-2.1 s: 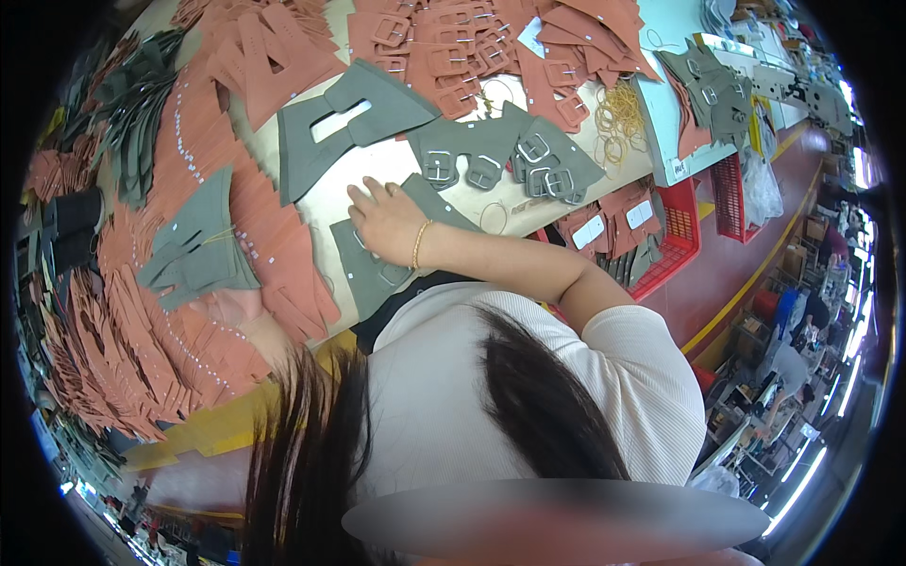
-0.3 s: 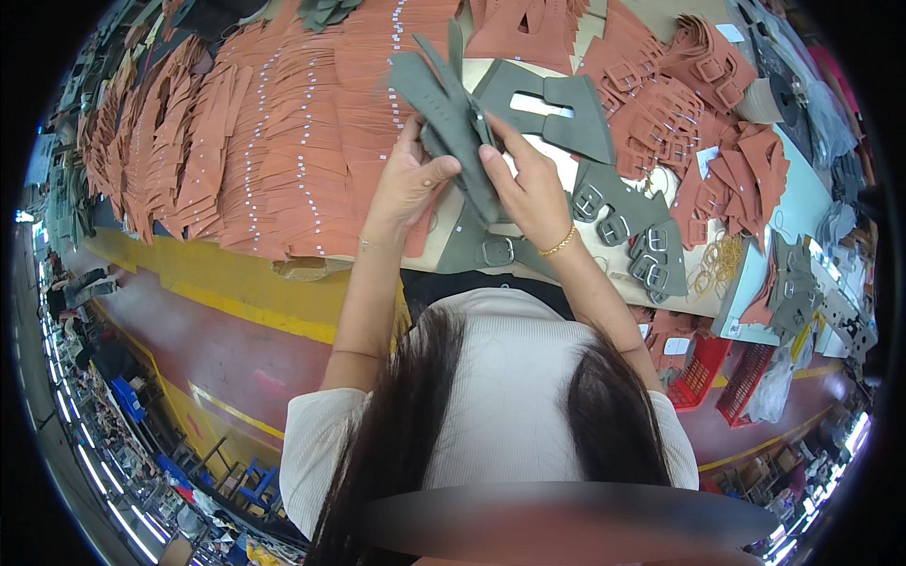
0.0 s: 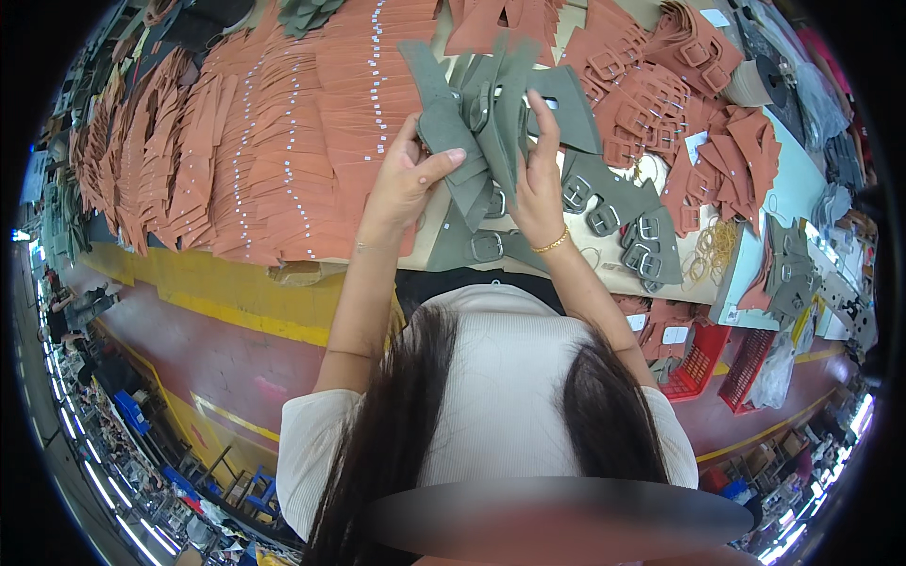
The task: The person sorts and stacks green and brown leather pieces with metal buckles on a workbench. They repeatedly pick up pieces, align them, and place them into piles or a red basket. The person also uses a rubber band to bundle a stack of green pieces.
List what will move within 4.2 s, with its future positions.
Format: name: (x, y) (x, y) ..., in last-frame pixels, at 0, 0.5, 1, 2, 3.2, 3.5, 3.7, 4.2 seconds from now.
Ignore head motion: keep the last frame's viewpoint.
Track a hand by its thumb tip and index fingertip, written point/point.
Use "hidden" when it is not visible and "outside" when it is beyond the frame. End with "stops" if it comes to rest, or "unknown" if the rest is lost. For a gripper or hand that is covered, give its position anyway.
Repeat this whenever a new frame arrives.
banded bundle of green leather pieces: (470, 130) (475, 132) (470, 123) (458, 126) (490, 157) (491, 149) (499, 158) (502, 177)
left hand: (461, 154)/(447, 114) (466, 164)/(453, 118) (469, 153)/(458, 118) (451, 162)/(432, 117) (440, 138)/(471, 131) (448, 143)/(474, 129) (435, 152)/(471, 139) (448, 174)/(472, 155)
right hand: (514, 141)/(537, 97) (526, 146)/(520, 131) (480, 190)/(502, 132) (508, 173)/(499, 146) (529, 213)/(539, 160) (518, 209)/(538, 153) (553, 168)/(565, 140) (564, 149)/(572, 146)

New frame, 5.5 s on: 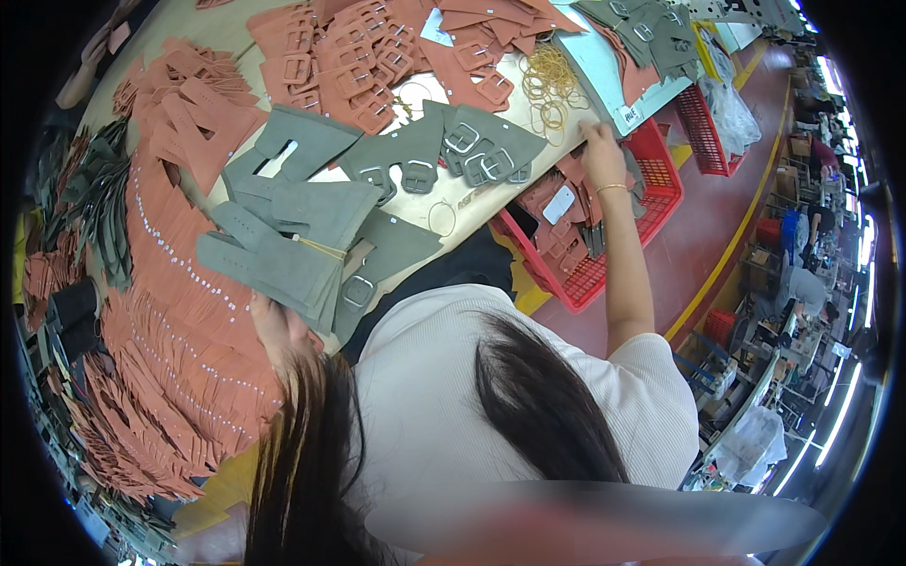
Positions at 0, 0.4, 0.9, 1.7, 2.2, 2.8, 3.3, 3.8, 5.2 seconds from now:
banded bundle of green leather pieces: (297, 243) (306, 232) (301, 249) (332, 255) (325, 256) (301, 249) (289, 249) (297, 242) (306, 248)
green leather piece with two buckles: (493, 147) (493, 147) (493, 147) (493, 147) (493, 147) (490, 147) (488, 147) (472, 177) (480, 177)
left hand: (262, 273)/(273, 253) (271, 265)/(279, 242) (263, 262)/(283, 241) (292, 252)/(310, 248) (288, 257)/(318, 235) (302, 286)/(288, 268) (252, 274)/(267, 260) (262, 270)/(272, 256) (266, 268)/(280, 257)
right hand: (590, 140)/(586, 121) (552, 111)/(565, 111) (373, 236)/(353, 215) (351, 231)/(362, 227) (312, 232)/(329, 226) (312, 229)/(278, 174) (498, 133)/(508, 117) (497, 174)/(505, 164) (499, 181)/(504, 164)

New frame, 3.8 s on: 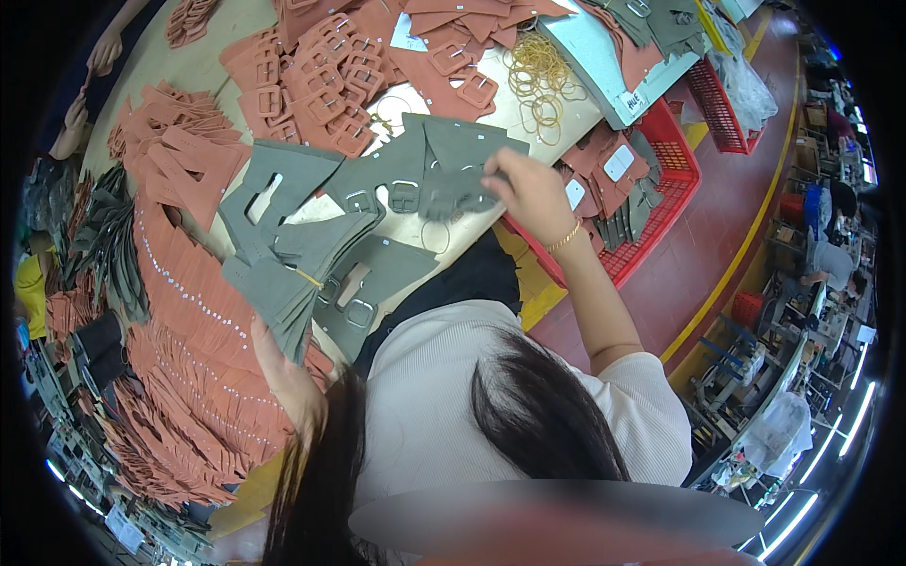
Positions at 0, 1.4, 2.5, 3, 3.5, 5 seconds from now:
banded bundle of green leather pieces: (294, 272) (305, 276) (223, 347) (221, 348) (221, 352) (234, 341)
green leather piece with two buckles: (460, 191) (471, 189) (460, 245) (451, 204) stops
green leather piece with two buckles: (379, 177) (379, 177) (379, 177) (379, 177) (366, 191) (426, 147)
left hand: (264, 303)/(273, 287) (268, 301)/(281, 288) (210, 387)/(210, 365) (207, 387)/(203, 364) (209, 390)/(205, 368) (220, 379)/(219, 355)
right hand: (487, 185)/(494, 173) (491, 191)/(495, 172) (461, 239)/(458, 224) (424, 166)/(413, 143) (410, 186)/(407, 172) (444, 183)/(428, 157)

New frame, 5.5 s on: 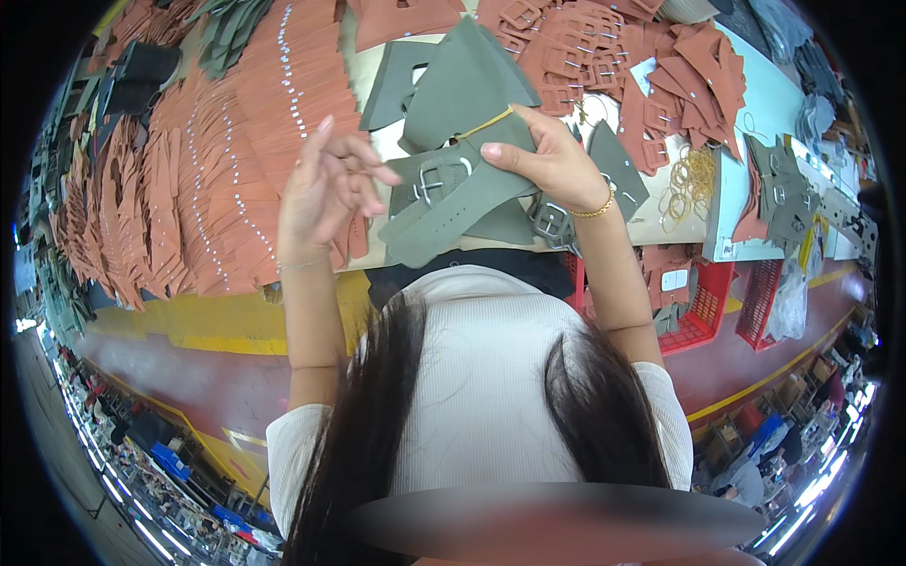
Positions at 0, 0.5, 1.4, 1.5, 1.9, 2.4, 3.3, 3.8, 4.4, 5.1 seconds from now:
banded bundle of green leather pieces: (464, 141) (442, 175) (427, 204) (424, 205) (415, 204) (307, 140) (272, 165) (270, 153) stops
left hand: (323, 125)/(374, 150) (431, 161)/(430, 123) (416, 145)/(419, 149) (414, 151)/(417, 155) (392, 152)/(394, 154) (239, 133)/(264, 121) (236, 162)/(242, 158) (307, 167)/(293, 147) (238, 173)/(242, 186) (285, 147)/(285, 143)
right hand: (481, 149)/(468, 116) (471, 205)/(453, 147) (447, 205)/(458, 186) (446, 209)/(461, 189) (473, 214)/(488, 194) (631, 166)/(637, 156) (571, 142)/(579, 121) (579, 137)/(585, 122) (494, 186)/(492, 144) (302, 188)/(299, 152)

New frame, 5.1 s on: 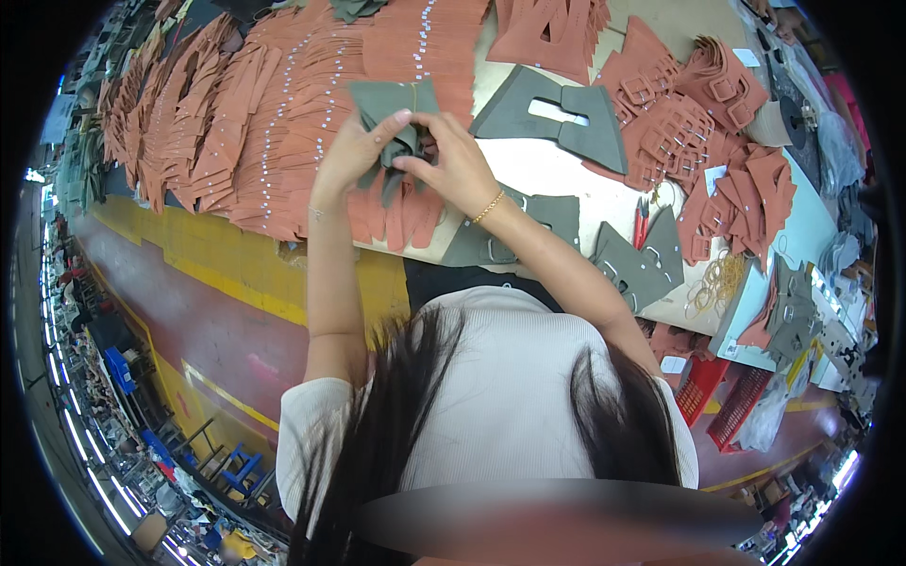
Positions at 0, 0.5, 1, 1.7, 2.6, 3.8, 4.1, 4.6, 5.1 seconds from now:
banded bundle of green leather pieces: (394, 120) (467, 121) (482, 124) (467, 116) (404, 126) (511, 213) (506, 209) (484, 238) (484, 238)
green leather piece with two buckles: (627, 269) (627, 269) (627, 269) (627, 269) (627, 269) (619, 281) (595, 266) (510, 215) (505, 211)
left hand: (406, 114)/(399, 111) (427, 119)/(442, 94) (418, 130)/(448, 96) (432, 132)/(449, 104) (372, 119)/(372, 106) (513, 183)/(507, 174) (514, 157)/(512, 166) (502, 98)/(511, 169) (576, 184)/(526, 186)
right hand: (406, 159)/(414, 126) (535, 117)/(495, 121) (566, 129)/(511, 129) (488, 195)/(478, 143) (561, 219)/(571, 198) (623, 289)/(635, 275) (608, 268)/(610, 252) (526, 202)/(524, 198) (525, 193)/(523, 186)

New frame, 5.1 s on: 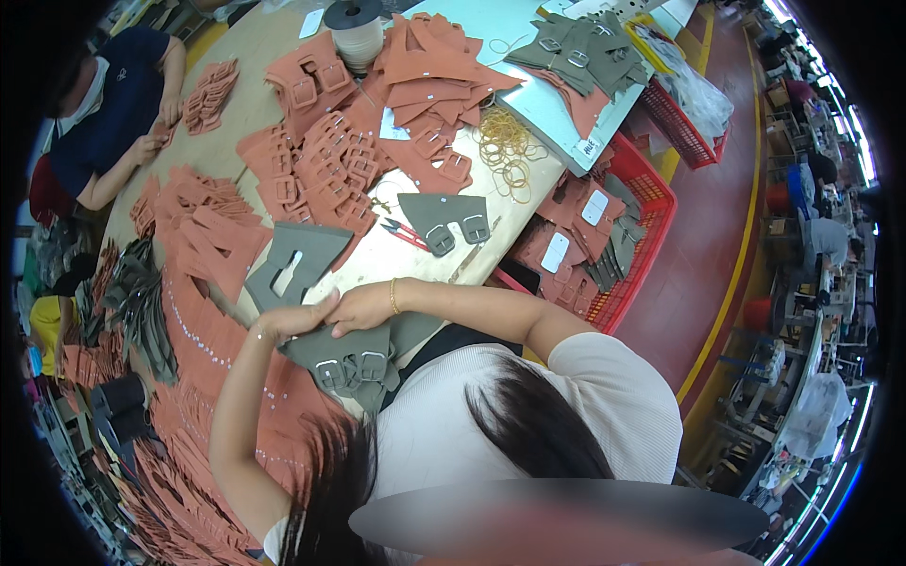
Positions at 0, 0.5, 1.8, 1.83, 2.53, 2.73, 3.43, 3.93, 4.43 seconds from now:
banded bundle of green leather pieces: (365, 385) (357, 387) (302, 373) (308, 368) (362, 368) (367, 362) (370, 350) (318, 344) (352, 333)
green leather upper with two fastened buckles: (403, 333) (403, 333) (394, 328) (399, 321) (340, 340) (351, 326) (362, 311) (354, 346) (378, 341)
green leather piece with two buckles: (347, 358) (350, 357) (273, 382) (277, 381) hidden hidden hidden hidden hidden
thin rubber band: hidden hidden hidden hidden (439, 293) (439, 293) (439, 293) (423, 269) (328, 282)
left hand: (339, 295)/(342, 321) (349, 357)/(349, 336) (283, 382)/(281, 365) (288, 378)/(287, 359) (310, 353)/(318, 329) (304, 354)/(329, 329) (340, 344)/(343, 333) (329, 368)/(307, 351) (362, 361)/(328, 311)
right hand: (337, 337)/(337, 330) (336, 325)/(336, 318) (402, 320)/(400, 295) (406, 313)/(405, 288) (344, 314)/(331, 295) (355, 301)/(342, 284) (415, 265)/(416, 253) (418, 255)/(422, 251) (330, 296)/(330, 269)

